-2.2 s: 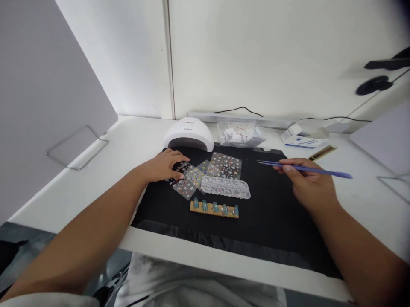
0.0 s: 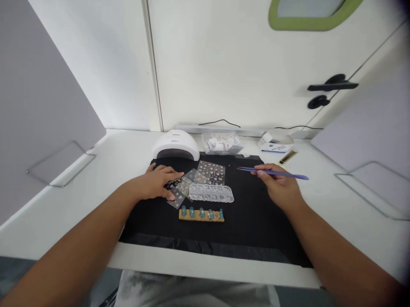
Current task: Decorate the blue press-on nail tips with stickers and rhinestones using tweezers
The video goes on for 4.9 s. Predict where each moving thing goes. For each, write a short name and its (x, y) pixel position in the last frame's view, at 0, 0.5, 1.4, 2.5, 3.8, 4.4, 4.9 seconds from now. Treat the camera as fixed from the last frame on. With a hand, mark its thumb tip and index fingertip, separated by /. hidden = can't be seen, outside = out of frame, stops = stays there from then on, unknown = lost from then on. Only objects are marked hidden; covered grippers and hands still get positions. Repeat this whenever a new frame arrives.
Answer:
blue tweezers: (273, 173) (273, 172) (275, 173) (276, 173) (275, 176) (246, 184) (236, 193)
clear sticker sheet with red and white decals: (176, 189) (174, 189) (163, 180) (160, 178) (167, 171) (164, 173) (165, 173)
left hand: (172, 196)/(184, 174) (171, 193)/(181, 173) (161, 182)/(166, 167) (160, 176)/(154, 164) (175, 171)/(176, 157) (171, 169)/(170, 152) (172, 170)/(172, 160)
right hand: (256, 169)/(253, 167) (257, 169)/(254, 167) (258, 169)/(255, 167) (258, 170)/(255, 167) (258, 171)/(254, 169) (245, 180)/(234, 174) (239, 186)/(229, 184)

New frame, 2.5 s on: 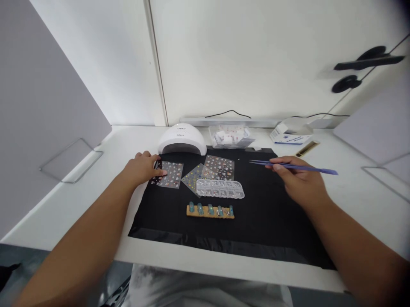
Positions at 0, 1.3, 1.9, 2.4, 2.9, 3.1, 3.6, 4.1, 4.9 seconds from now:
blue tweezers: (293, 166) (293, 170) (258, 179) (246, 188) stops
clear sticker sheet with red and white decals: (167, 174) (173, 166) stops
cream gel polish bottle: hidden (295, 158) (295, 158) (295, 158) (295, 158) (295, 158) (299, 159) (257, 152) (192, 168)
gold polish brush cap: (307, 148) (307, 148) (307, 148) (307, 148) (307, 148) (307, 148) (313, 148) (285, 131) (215, 156)
left hand: (166, 171)/(159, 159) (181, 167)/(182, 152) (177, 164)/(176, 146) (178, 166)/(178, 155) (177, 165)/(177, 156) (178, 165)/(178, 157) (179, 168)/(181, 162) (184, 170)/(189, 162) (192, 176)/(193, 174)
right hand: (272, 163)/(268, 160) (272, 165)/(268, 163) (257, 175)/(245, 168) (250, 181)/(238, 179) (283, 160)/(282, 150) (311, 151)/(325, 144) (290, 158)/(295, 156) (252, 154)/(251, 148) (213, 158)/(207, 154)

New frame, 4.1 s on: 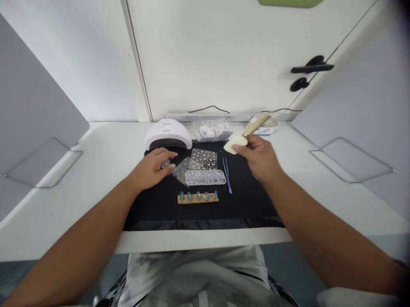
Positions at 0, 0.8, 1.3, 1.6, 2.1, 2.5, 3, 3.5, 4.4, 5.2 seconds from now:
cream gel polish bottle: (235, 143) (181, 161) (177, 167) (156, 147) stops
gold polish brush cap: (256, 125) (199, 148) (206, 149) (200, 160) (192, 176) (193, 172) (192, 172) (192, 174) (193, 175) (194, 171)
left hand: (174, 164)/(178, 156) (181, 168)/(182, 167) (177, 167)/(175, 172) (157, 147)/(160, 152) stops
right hand: (231, 146)/(230, 141) (200, 150)/(194, 147) (210, 145)/(206, 147) (203, 155)/(198, 158) (191, 175)/(189, 177) (192, 169)/(191, 173) stops

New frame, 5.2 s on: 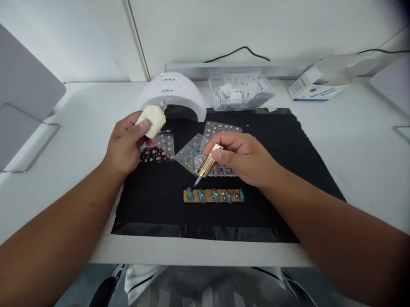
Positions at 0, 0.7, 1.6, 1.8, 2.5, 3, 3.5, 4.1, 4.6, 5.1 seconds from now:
cream gel polish bottle: (151, 120) (152, 121) (152, 122) (152, 122) (153, 122) (152, 123) (153, 124) (153, 124) (158, 143) (166, 147)
gold polish brush cap: (210, 161) (206, 167) (207, 162) (210, 158) (207, 165) (209, 165) (210, 168) (213, 163) (240, 118) (228, 126)
left hand: (148, 120)/(155, 129) (149, 120)/(155, 130) (151, 121)/(156, 133) (149, 121)/(157, 131) (150, 122)/(158, 133) (150, 122)/(157, 132) (149, 121)/(157, 132) (150, 123)/(159, 134) (159, 140)/(161, 151) (168, 146)/(161, 157)
right hand: (206, 154)/(207, 159) (203, 158)/(203, 163) (204, 153)/(204, 157) (205, 151)/(207, 154) (203, 157)/(204, 162) (204, 158)/(205, 163) (205, 161)/(206, 166) (209, 153)/(211, 159) (250, 103)/(239, 111) (234, 115)/(226, 120)

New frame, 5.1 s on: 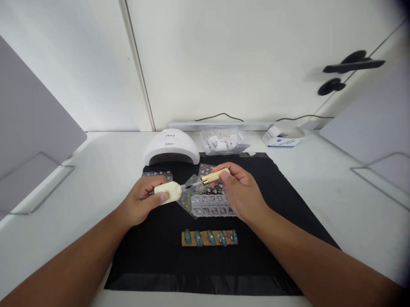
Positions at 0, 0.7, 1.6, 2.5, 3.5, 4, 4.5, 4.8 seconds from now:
cream gel polish bottle: (168, 192) (169, 192) (163, 183) (165, 185) stops
gold polish brush cap: (215, 177) (217, 176) (210, 207) (209, 209) (211, 205) (210, 206) (211, 206) (208, 213)
left hand: (170, 192)/(163, 200) (170, 192)/(165, 197) (165, 184)/(159, 190) (167, 187)/(162, 192) stops
right hand: (219, 170)/(214, 171) (219, 169)/(215, 175) (204, 199)/(210, 205) (204, 200)/(209, 206) (206, 195)/(209, 202) (205, 196)/(209, 203) (207, 196)/(209, 203) (203, 204)/(208, 211)

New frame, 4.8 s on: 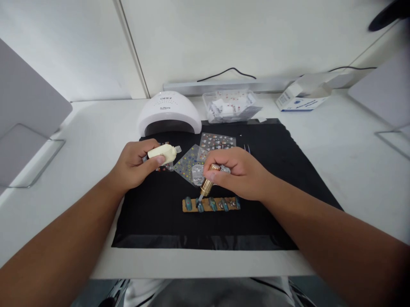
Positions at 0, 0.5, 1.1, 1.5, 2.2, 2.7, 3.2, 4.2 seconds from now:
cream gel polish bottle: (162, 154) (162, 155) (162, 155) (162, 155) (163, 158) (168, 162) (168, 162) (170, 157)
gold polish brush cap: (209, 181) (210, 183) (213, 180) (213, 184) (218, 149) (220, 141) (218, 144) (203, 160)
left hand: (164, 157)/(161, 163) (164, 157)/(160, 164) (164, 157)/(160, 163) (164, 157)/(160, 164) (165, 161)/(163, 165) (169, 165)/(163, 169) (170, 165)/(165, 169) (171, 163)/(174, 153)
right hand: (204, 171)/(209, 179) (205, 175)/(210, 183) (208, 172)/(211, 180) (208, 177)/(211, 184) (222, 135)/(217, 143) (226, 128)/(219, 137) (220, 132)/(215, 139) (200, 165)/(194, 161)

